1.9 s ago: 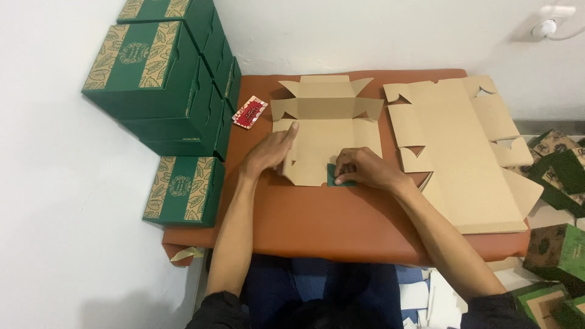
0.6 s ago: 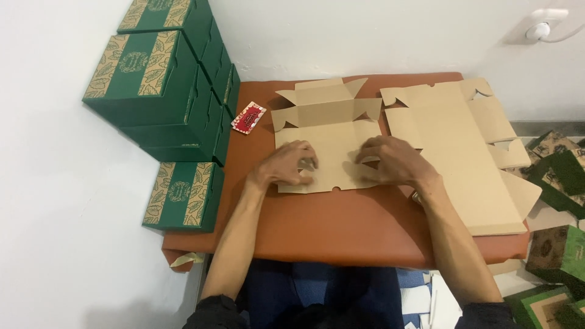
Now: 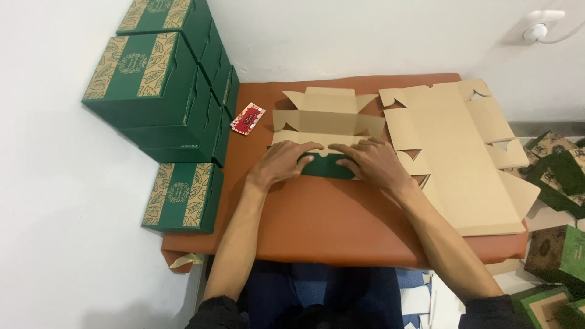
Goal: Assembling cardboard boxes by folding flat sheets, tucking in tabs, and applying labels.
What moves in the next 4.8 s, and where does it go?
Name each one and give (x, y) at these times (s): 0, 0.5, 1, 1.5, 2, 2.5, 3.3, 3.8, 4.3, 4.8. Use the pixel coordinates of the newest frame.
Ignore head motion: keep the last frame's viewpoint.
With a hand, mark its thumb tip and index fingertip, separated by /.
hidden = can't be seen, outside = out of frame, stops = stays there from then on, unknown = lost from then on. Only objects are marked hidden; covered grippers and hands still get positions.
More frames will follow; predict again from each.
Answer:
left hand: (310, 156)/(321, 149) (327, 162)/(326, 139) (322, 155)/(325, 139) (326, 182)/(330, 172) (328, 193)/(328, 189) stops
right hand: (341, 161)/(336, 147) (330, 164)/(328, 140) (338, 150)/(337, 134) (368, 137)/(362, 134) (364, 132)/(369, 135) (363, 139)/(367, 128) (377, 122)/(382, 114) (376, 121)/(375, 130) (356, 111)/(361, 149) (375, 120)/(377, 125)

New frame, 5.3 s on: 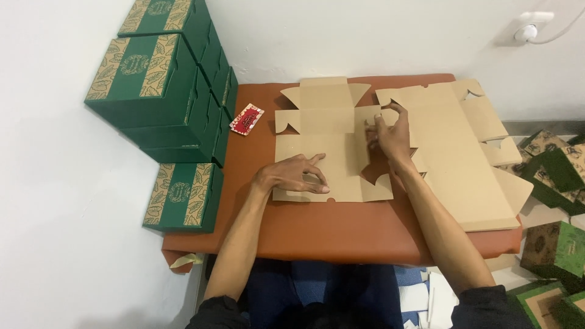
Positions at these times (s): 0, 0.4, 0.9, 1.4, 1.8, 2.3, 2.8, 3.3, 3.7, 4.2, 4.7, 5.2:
green and brown folding cardboard box: (328, 143) (329, 143) (328, 142) (328, 142) (327, 142) (327, 142) (323, 144) (324, 145) (327, 135) (352, 135) (348, 132) (350, 122)
left hand: (326, 193)/(325, 187) (297, 155)/(308, 147) (282, 131)/(282, 137) (303, 133)/(301, 121) (321, 154)/(318, 146) (337, 159)/(318, 137) (287, 156)/(288, 143) (282, 147)/(294, 119) (283, 144)/(286, 119) (301, 154)/(316, 140) (294, 165)/(318, 149) (322, 156)/(330, 143)
right hand: (374, 117)/(388, 104) (342, 151)/(338, 143) (342, 151)/(338, 143) (343, 149)/(338, 143) (342, 150)/(338, 144) (343, 148)/(339, 144) (371, 120)/(383, 103) (396, 108)/(379, 105) (368, 125)/(368, 110) (390, 117)/(414, 99) (354, 158)/(352, 153) (338, 149)/(336, 145)

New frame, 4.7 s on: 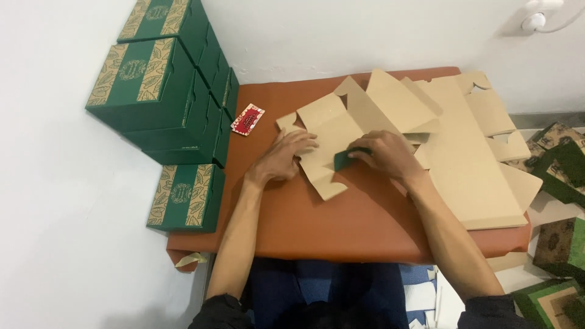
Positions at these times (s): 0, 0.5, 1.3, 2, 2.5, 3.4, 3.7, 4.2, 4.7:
green and brown folding cardboard box: (347, 130) (348, 119) (348, 117) (348, 117) (348, 117) (346, 119) (347, 117) (344, 117) (338, 118)
left hand: (293, 163)/(318, 148) (320, 155)/(327, 141) (324, 148)/(322, 137) (328, 149)/(327, 143) (328, 151)/(323, 150) (328, 147)/(326, 145) (325, 150)/(325, 144) (327, 151)/(328, 139) (328, 152)/(328, 139)
right hand: (353, 155)/(352, 151) (338, 147)/(335, 143) (336, 147)/(330, 139) (338, 147)/(333, 142) (343, 147)/(339, 146) (399, 148)/(365, 132) (371, 149)/(359, 137) (347, 144)/(346, 139) (342, 150)/(346, 141)

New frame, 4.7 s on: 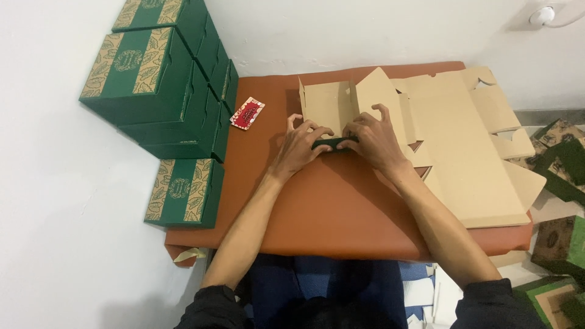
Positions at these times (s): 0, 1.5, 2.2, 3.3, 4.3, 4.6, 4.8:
green and brown folding cardboard box: (340, 112) (327, 131) (329, 122) (320, 118) stops
left hand: (329, 147)/(329, 134) (302, 146)/(315, 144) (317, 168)/(321, 151) (323, 150)/(322, 146) (305, 163)/(328, 137) (316, 155)/(320, 147) (318, 139)/(315, 136)
right hand: (343, 145)/(348, 136) (370, 116)/(368, 117) (370, 169)/(370, 165) (357, 137)/(358, 137) (346, 147)/(358, 140) (345, 147)/(354, 137) (347, 147)/(353, 134)

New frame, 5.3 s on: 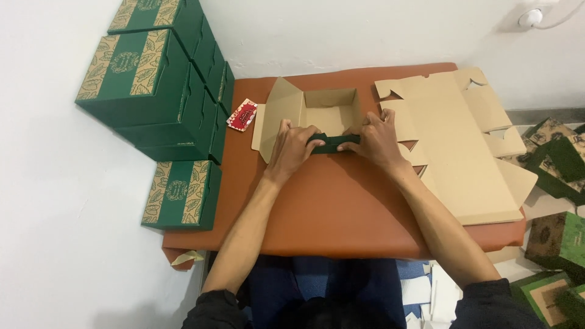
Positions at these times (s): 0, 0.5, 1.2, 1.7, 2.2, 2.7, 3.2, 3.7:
green and brown folding cardboard box: (318, 119) (322, 119) (331, 127) (331, 127) (334, 128) stops
red card with patterned border: (241, 115) (241, 115) (241, 115) (241, 115) (245, 112) (247, 112) (327, 114) (327, 127)
left hand: (325, 141)/(320, 136) (329, 144)/(328, 138) (301, 143)/(309, 145) (308, 136)/(311, 134) (254, 126)/(253, 117) (244, 118)/(245, 111) (315, 126)/(328, 120) (316, 124)/(317, 110)
right hand: (341, 150)/(354, 134) (330, 154)/(340, 140) (360, 119)/(360, 110) (360, 125)/(366, 129) (367, 136)/(362, 121) (364, 119)/(366, 117) (355, 120)/(353, 109) (365, 112)/(372, 92)

